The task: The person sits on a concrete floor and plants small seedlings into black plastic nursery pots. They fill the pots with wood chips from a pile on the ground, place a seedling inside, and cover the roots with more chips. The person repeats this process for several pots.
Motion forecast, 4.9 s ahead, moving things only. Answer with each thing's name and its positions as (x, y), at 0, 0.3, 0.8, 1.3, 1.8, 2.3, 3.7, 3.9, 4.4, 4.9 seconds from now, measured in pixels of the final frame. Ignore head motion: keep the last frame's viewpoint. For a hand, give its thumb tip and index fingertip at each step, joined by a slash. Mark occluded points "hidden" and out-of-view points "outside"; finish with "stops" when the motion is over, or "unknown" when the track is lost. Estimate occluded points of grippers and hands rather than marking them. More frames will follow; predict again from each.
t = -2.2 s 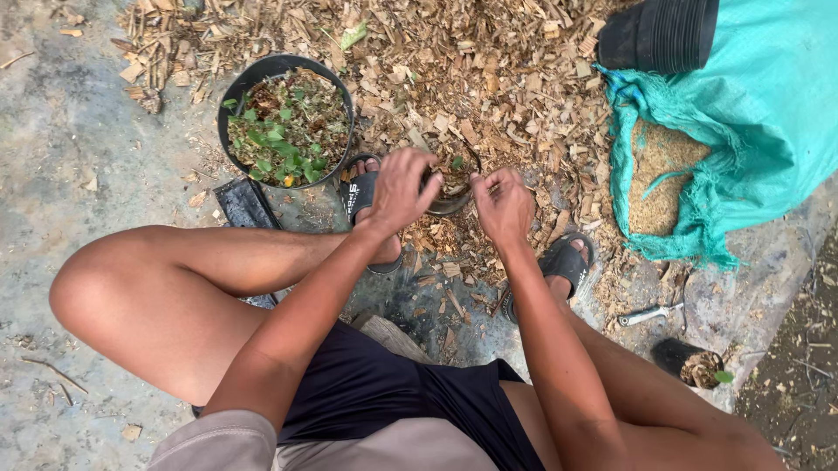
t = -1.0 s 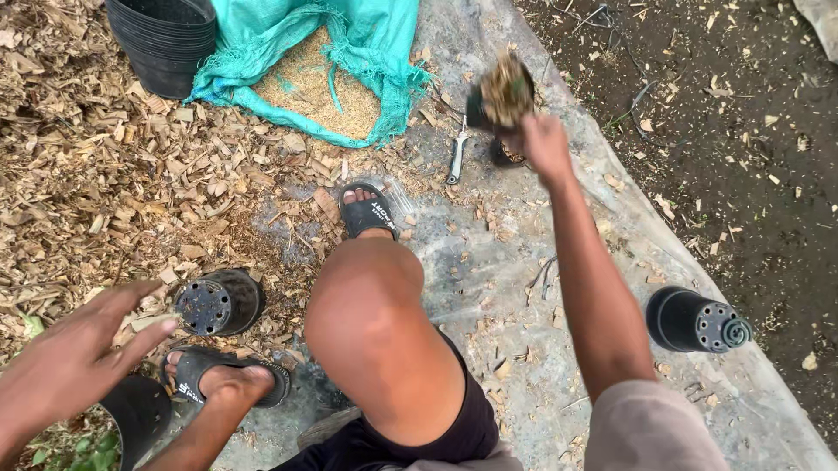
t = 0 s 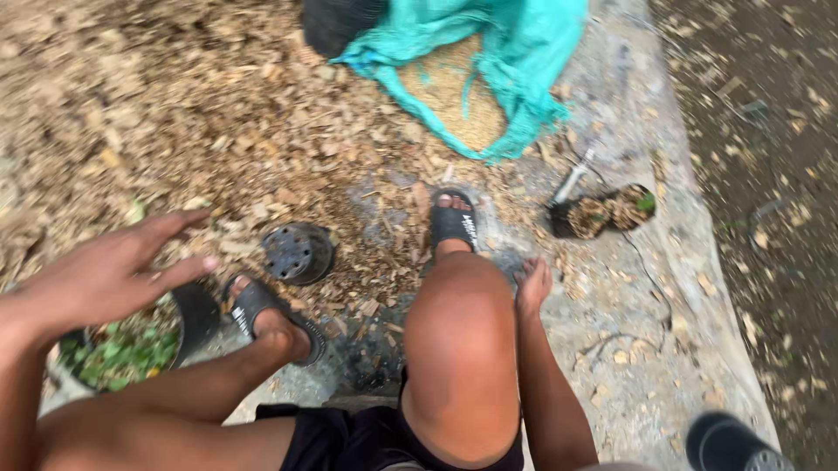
upside-down black pot with drainage holes: (297, 253) (297, 253) (297, 253) (300, 251) (251, 267) (285, 287) (283, 245) stops
thin wood sliver: hidden hidden hidden hidden hidden hidden (198, 207) (190, 230) hidden hidden
left hand: (212, 266)/(199, 214) (178, 274)/(169, 205) (162, 288)/(145, 248) (330, 279)/(285, 230) (284, 312)/(226, 264) (311, 335)/(270, 278) (195, 232)/(173, 218) (173, 255)/(162, 244) (163, 355)/(151, 352) (247, 409)/(242, 407)
right hand: (547, 252)/(542, 249) (557, 232)/(547, 230) (622, 163)/(623, 127) (371, 310)/(418, 269) (303, 203)/(311, 161) (329, 270)/(318, 265) (225, 200)/(219, 198) (216, 212)/(208, 210) (219, 286)/(214, 285) (269, 320)/(268, 315)

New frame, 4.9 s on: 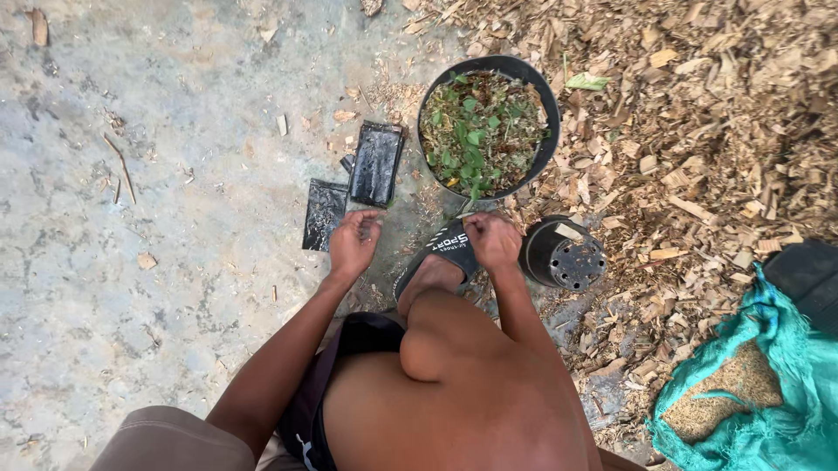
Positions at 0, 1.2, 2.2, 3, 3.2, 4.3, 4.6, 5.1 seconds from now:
empty black plastic polybag: (323, 215) (309, 221) outside (798, 336) (835, 339) (768, 268) (791, 293) outside
left hand: (377, 223)/(376, 214) (324, 228)/(292, 207) (818, 300)/(805, 268) (764, 269)/(726, 274) (776, 322)/(739, 305) (715, 258)/(704, 242) (712, 242)/(772, 212) (729, 262)/(757, 272)
right hand: (468, 225)/(470, 220) (502, 208)/(507, 205) (667, 306)/(764, 260) (755, 321)/(746, 318) (748, 303)/(751, 311) (717, 263)/(710, 255) (772, 292)/(757, 288) (826, 333)/(804, 328)

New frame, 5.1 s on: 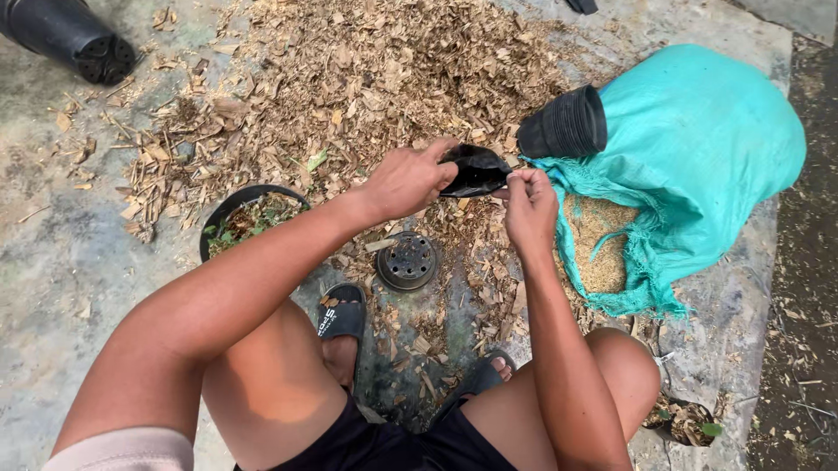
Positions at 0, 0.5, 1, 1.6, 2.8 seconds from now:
empty black plastic polybag: (473, 171) (449, 184) (453, 200) (423, 202) (423, 276)
left hand: (429, 187)/(444, 178) (422, 183)/(421, 176) (434, 220)/(443, 205) (397, 209)/(406, 182) (405, 298)/(397, 274)
right hand: (513, 172)/(507, 179) (478, 192)/(486, 186) (439, 237)/(447, 234) (437, 234)/(432, 225) (476, 234)/(476, 231)

